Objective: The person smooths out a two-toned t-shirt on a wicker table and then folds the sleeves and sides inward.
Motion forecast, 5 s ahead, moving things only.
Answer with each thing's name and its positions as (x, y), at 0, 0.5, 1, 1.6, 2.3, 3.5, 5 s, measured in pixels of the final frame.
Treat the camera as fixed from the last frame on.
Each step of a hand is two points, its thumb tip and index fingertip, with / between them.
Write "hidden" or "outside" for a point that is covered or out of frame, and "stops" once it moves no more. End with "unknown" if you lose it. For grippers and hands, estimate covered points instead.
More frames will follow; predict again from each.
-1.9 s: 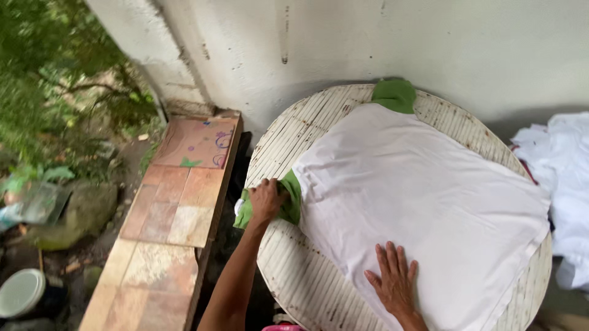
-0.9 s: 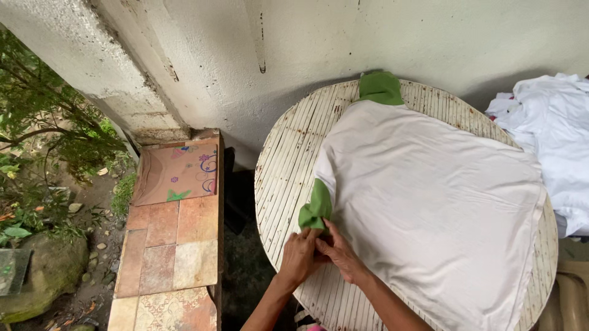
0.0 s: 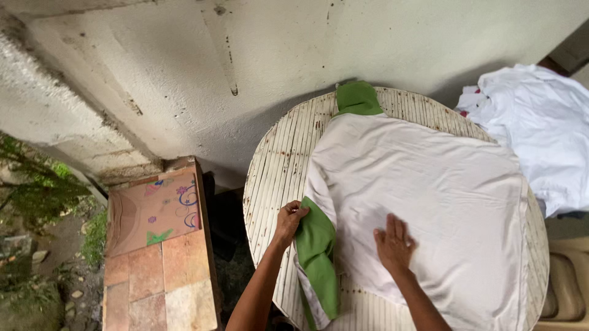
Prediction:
white t-shirt with green sleeves: (414, 204) (401, 203) (402, 204) (397, 196) (400, 198) (398, 187) (395, 180)
left hand: (308, 208)/(307, 211) (288, 207)/(292, 205) (284, 207)/(271, 205) (281, 206)/(279, 201) (304, 166)/(302, 178) (305, 147)/(295, 127) (334, 96)/(331, 90)
right hand: (374, 231)/(387, 216) (380, 236)/(393, 220) (370, 224)/(386, 206) (344, 222)/(354, 204) (341, 188)/(353, 172) (349, 159)/(359, 144) (360, 145)/(368, 131)

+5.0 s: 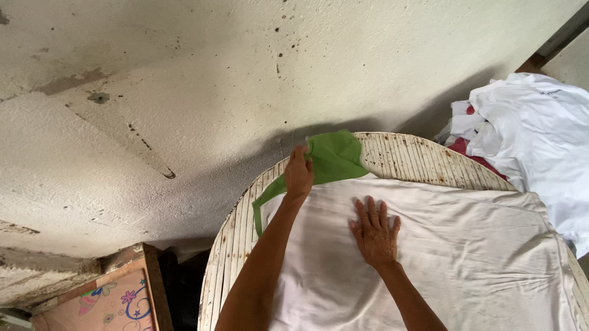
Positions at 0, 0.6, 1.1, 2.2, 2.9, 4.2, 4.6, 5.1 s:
white t-shirt with green sleeves: (405, 267) (406, 271) (404, 270) (405, 286) (415, 317) (428, 325) (415, 321) outside
left hand: (308, 159)/(303, 151) (282, 183)/(273, 179) (257, 188)/(255, 181) (255, 288)/(237, 281) outside outside outside outside
right hand: (352, 223)/(359, 201) (343, 212)/(349, 191) (349, 209)/(354, 188) (338, 273)/(348, 248) outside/(363, 310) outside outside outside

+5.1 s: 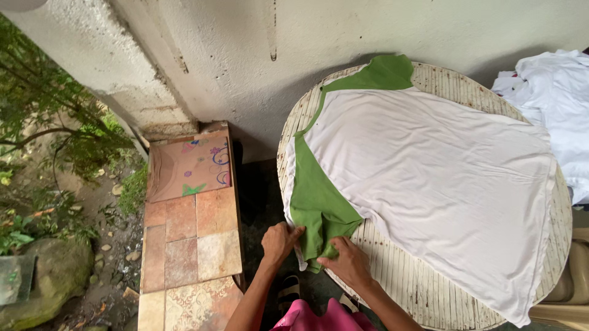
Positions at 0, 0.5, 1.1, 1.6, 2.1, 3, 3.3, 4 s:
white t-shirt with green sleeves: (420, 167) (421, 163) (418, 166) (415, 169) (410, 166) (408, 174) stops
left hand: (303, 229)/(288, 236) (282, 228)/(281, 231) (291, 197)/(287, 200) (295, 189)/(286, 190) (311, 192)/(299, 185) (339, 229)/(354, 214) (342, 228)/(346, 208) (283, 149)/(277, 151)
right hand: (322, 256)/(334, 243) (348, 268)/(352, 265) (354, 223)/(359, 227) (343, 227)/(343, 232) (365, 227)/(359, 229) (490, 304)/(490, 308) (494, 302)/(521, 321) (408, 222)/(424, 211)

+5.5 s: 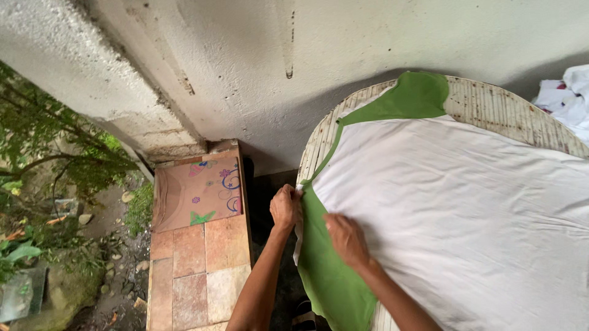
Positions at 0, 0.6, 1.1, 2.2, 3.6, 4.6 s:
white t-shirt with green sleeves: (446, 211) (446, 205) (449, 207) (453, 209) (428, 217) (428, 217)
left hand: (301, 191)/(293, 191) (319, 225)/(293, 214) (316, 188)/(302, 184) (342, 146)/(331, 137) (395, 185)/(381, 159) (444, 278)/(439, 243)
right hand: (328, 225)/(325, 216) (324, 221)/(323, 197) (339, 206)/(346, 183) (363, 175)/(378, 159) (424, 208)/(433, 188) (467, 292)/(485, 271)

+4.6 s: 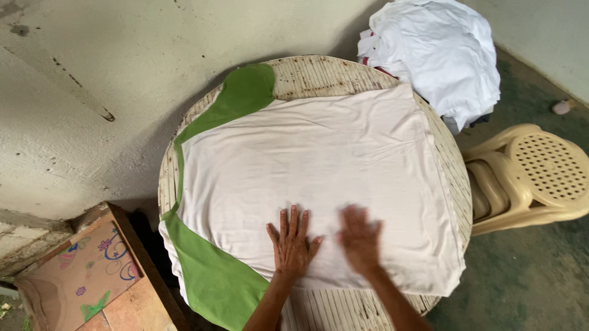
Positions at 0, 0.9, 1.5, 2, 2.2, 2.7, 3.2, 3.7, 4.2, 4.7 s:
white t-shirt with green sleeves: (304, 191) (304, 191) (304, 191) (304, 191) (304, 191) (308, 180) (308, 181) (309, 183) stops
left hand: (317, 234)/(299, 208) (344, 199)/(320, 179) (316, 215)/(291, 198) (320, 259)/(301, 232) (257, 260)/(242, 237) (199, 258)/(180, 242) (200, 259)/(180, 271) (179, 274)/(176, 242) (172, 249)/(186, 226) (164, 250)/(181, 234)
right hand: (341, 233)/(347, 209) (434, 202)/(442, 185) (428, 215)/(439, 193) (443, 269)/(450, 245) (447, 289)/(442, 257) (449, 274)/(445, 263) (445, 271)/(443, 255) (446, 283)/(436, 265) (450, 265)/(439, 249) (448, 256)/(440, 248)

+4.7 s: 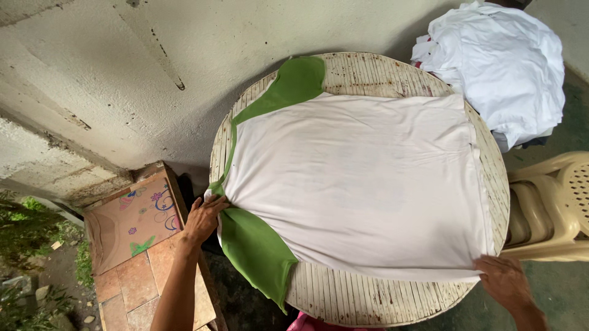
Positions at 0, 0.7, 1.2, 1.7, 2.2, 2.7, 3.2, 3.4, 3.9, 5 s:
white t-shirt with green sleeves: (348, 179) (350, 167) (351, 162) (355, 158) (351, 155) (350, 158) stops
left hand: (212, 213)/(227, 202) (222, 184)/(223, 175) (225, 172)/(223, 167) (258, 191)/(235, 199) (254, 189)/(252, 200) (256, 155)/(260, 159) (245, 140)/(248, 136) (234, 161)/(221, 156) (233, 162)/(229, 161) (242, 173)/(233, 165)
right hand: (480, 273)/(472, 263) (491, 193)/(486, 182) (466, 180)/(474, 184) (444, 187)/(453, 174) (313, 217)/(308, 196) (323, 183)/(322, 171) (326, 159)/(332, 153) (316, 163)/(326, 140) (305, 132)/(307, 130) (311, 145)/(312, 143)

